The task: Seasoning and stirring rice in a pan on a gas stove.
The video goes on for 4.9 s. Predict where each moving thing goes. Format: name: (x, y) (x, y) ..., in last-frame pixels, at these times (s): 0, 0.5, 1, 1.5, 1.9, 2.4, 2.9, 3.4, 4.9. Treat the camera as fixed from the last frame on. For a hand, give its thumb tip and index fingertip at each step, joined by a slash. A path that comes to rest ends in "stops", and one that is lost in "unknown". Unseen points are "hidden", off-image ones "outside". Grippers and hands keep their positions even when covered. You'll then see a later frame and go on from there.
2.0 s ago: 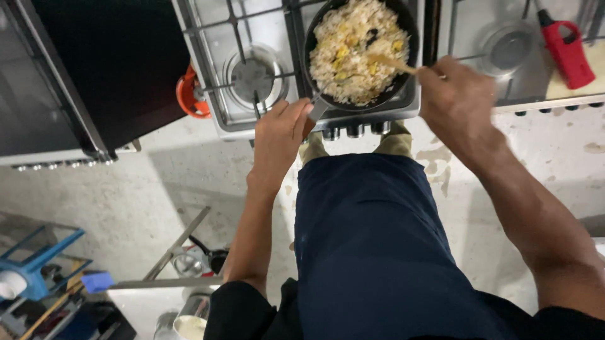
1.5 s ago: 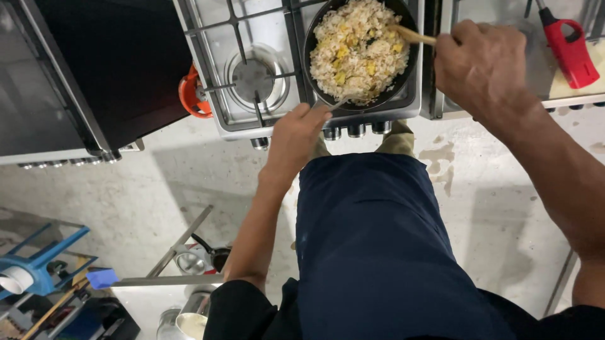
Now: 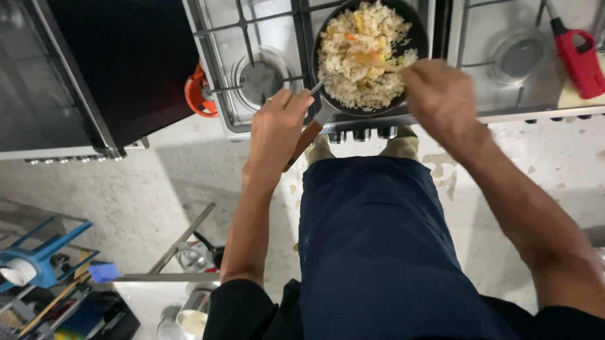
wooden spoon: (384, 64) (387, 41) (397, 50) (370, 39) (358, 88) (389, 88) (381, 90) (385, 44) (392, 60)
metal spoon: (318, 87) (304, 75) (304, 76) (306, 79) (306, 85) (320, 99) (326, 101) (323, 69) (320, 68)
left hand: (309, 102)/(305, 94) (294, 95)/(289, 86) (293, 94)/(287, 86) (294, 100)/(291, 92) (296, 101)/(292, 94) (309, 114)/(303, 110) (316, 115)/(314, 108) (312, 89)/(308, 78) (310, 87)/(304, 78)
right hand: (405, 70)/(402, 66) (419, 50)/(412, 52) (426, 68)/(420, 64) (400, 47)/(397, 54) (389, 93)/(378, 92) (424, 89)/(422, 93) (398, 90)/(404, 90) (406, 52)/(410, 56) (429, 73)/(420, 71)

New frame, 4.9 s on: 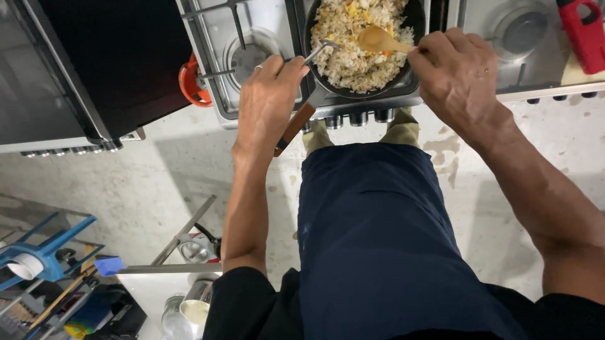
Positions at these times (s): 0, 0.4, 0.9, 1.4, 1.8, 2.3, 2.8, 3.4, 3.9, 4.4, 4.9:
wooden spoon: (390, 43) (379, 35) (397, 45) (416, 16) (419, 48) (394, 47) (382, 38) (418, 8) (398, 30) (389, 60) (384, 13)
metal spoon: (315, 53) (313, 53) (309, 59) (330, 93) (344, 93) (320, 75) (317, 56) (314, 73) (319, 81) (320, 77) (307, 50)
left hand: (305, 73)/(299, 64) (303, 75)/(297, 64) (300, 79)/(295, 70) (319, 106)/(317, 98) (335, 108)/(331, 99) (314, 96)/(311, 84) (307, 78)/(302, 67) (304, 91)/(299, 82) (312, 102)/(307, 90) (313, 97)/(309, 86) (303, 94)/(296, 60)
right hand: (429, 55)/(420, 54) (409, 47)/(408, 47) (419, 61)/(417, 65) (452, 29)/(457, 33) (442, 38)/(448, 41) (408, 46)/(413, 41) (414, 51)/(411, 50) (451, 23)/(447, 26) (419, 35)/(424, 36) (396, 60)/(399, 53) (402, 21)/(408, 19)

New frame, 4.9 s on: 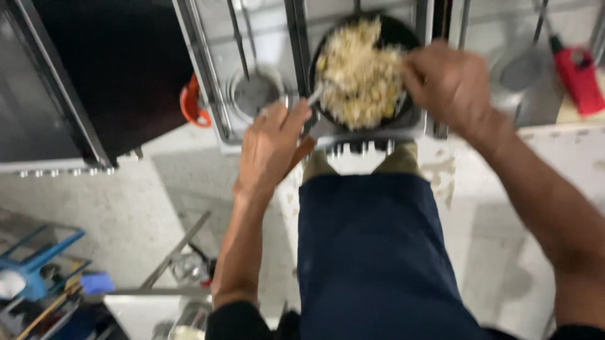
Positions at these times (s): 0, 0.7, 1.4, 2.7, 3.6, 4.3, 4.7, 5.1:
wooden spoon: (389, 59) (395, 51) (383, 50) (378, 95) (417, 65) (386, 104) (393, 64) (383, 82)
metal spoon: (316, 95) (310, 75) (303, 80) (317, 117) (333, 130) (329, 125) (323, 103) (329, 103)
fried rice with egg: (360, 76) (365, 53) (362, 59) (359, 74) stops
left hand: (310, 135)/(305, 105) (300, 105)/(295, 88) (286, 111)/(289, 93) (310, 136)/(306, 120) (322, 148)/(320, 135) (326, 141)/(321, 129) (313, 134)/(312, 113) (321, 121)/(317, 110)
right hand: (407, 67)/(413, 65) (418, 71)/(418, 66) (415, 58)/(410, 62) (413, 105)/(400, 102) (451, 74)/(455, 72) (398, 99)/(400, 97) (415, 64)/(419, 68) (417, 92)/(413, 87)

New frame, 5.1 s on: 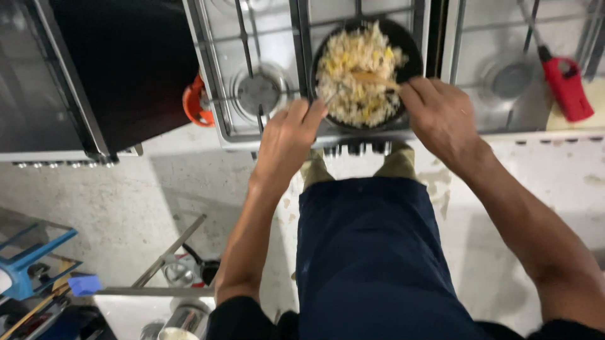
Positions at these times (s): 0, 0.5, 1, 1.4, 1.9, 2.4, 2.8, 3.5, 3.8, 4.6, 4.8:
wooden spoon: (382, 81) (391, 83) (371, 95) (390, 72) (382, 61) (389, 69) (402, 88) (377, 72) (371, 89) (368, 123) (372, 131)
metal spoon: (330, 98) (308, 104) (317, 103) (332, 86) (324, 63) (320, 60) (326, 68) (320, 91) (323, 94) (322, 111) (318, 122)
fried rice with egg: (359, 75) (358, 75) (361, 75) (361, 76) (359, 74) (363, 70) (364, 71) (362, 71) (364, 72) (356, 88) (355, 95)
left hand: (321, 116)/(317, 104) (306, 130)/(297, 112) (308, 122)/(308, 109) (320, 103)/(317, 93) (317, 85)/(308, 89) (308, 72)/(300, 89) (317, 80)/(312, 93) (311, 88)/(316, 96) (310, 94)/(317, 102) (314, 123)/(311, 123) (307, 132)/(303, 129)
right hand: (415, 91)/(410, 86) (418, 89)/(423, 92) (377, 94)/(382, 94) (402, 73)/(408, 74) (414, 74)/(414, 78) (420, 81)/(419, 80) (415, 93)/(421, 98) (394, 95)/(398, 93) (388, 108)/(391, 107) (394, 127)/(396, 135) (395, 134)/(398, 140)

